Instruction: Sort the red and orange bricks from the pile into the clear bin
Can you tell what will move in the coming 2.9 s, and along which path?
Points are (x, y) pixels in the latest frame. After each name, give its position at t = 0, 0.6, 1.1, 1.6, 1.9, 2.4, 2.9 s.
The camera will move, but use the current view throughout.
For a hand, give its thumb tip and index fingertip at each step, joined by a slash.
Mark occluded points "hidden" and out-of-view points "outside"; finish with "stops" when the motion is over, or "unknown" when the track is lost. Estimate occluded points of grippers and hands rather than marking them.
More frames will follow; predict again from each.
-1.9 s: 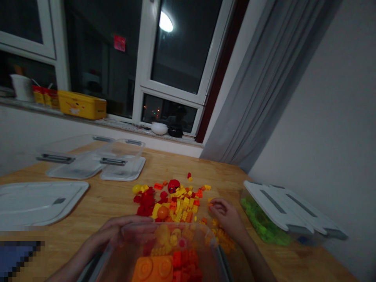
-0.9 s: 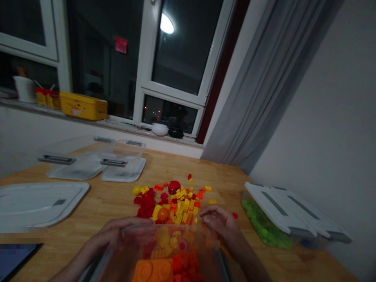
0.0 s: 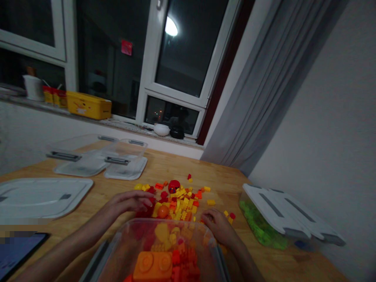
clear plastic bin: (162, 251) (162, 251) (162, 251) (160, 252) (163, 255) (169, 251) (171, 247)
small orange brick: (202, 221) (202, 213) (201, 206) hidden hidden hidden hidden
left hand: (143, 204)/(153, 198) (157, 209)/(167, 201) (142, 228)/(164, 207) (135, 236)/(161, 228) (142, 232)/(164, 226) (165, 200)/(171, 209) (168, 181)/(169, 179)
right hand: (203, 216)/(201, 220) (199, 219)/(200, 223) (204, 206)/(203, 203) (196, 258)/(193, 243) (205, 228)/(199, 209) (209, 241)/(192, 224) (213, 246)/(197, 231)

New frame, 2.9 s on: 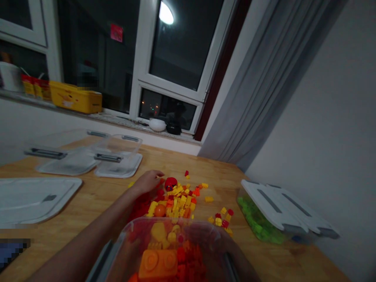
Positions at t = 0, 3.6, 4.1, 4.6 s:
clear plastic bin: (167, 251) (183, 253) stops
orange ball-shaped piece: (160, 211) (185, 207) hidden hidden
left hand: (164, 179)/(165, 177) (189, 221)/(181, 211) unknown
right hand: (212, 249)/(195, 233) (223, 257)/(215, 237) unknown

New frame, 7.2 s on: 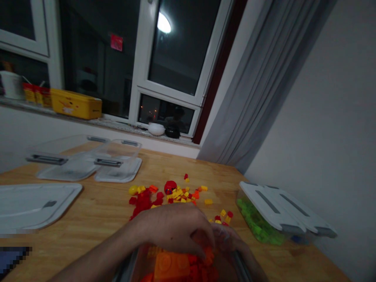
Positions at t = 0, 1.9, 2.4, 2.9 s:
small orange brick: hidden (174, 188) (188, 193) hidden
left hand: (209, 264)/(217, 254) (175, 189)/(177, 189) (188, 199)/(194, 193) (205, 272)/(198, 258)
right hand: (222, 243)/(210, 229) (215, 233)/(204, 229) (219, 241)/(206, 230) (221, 240)/(210, 230)

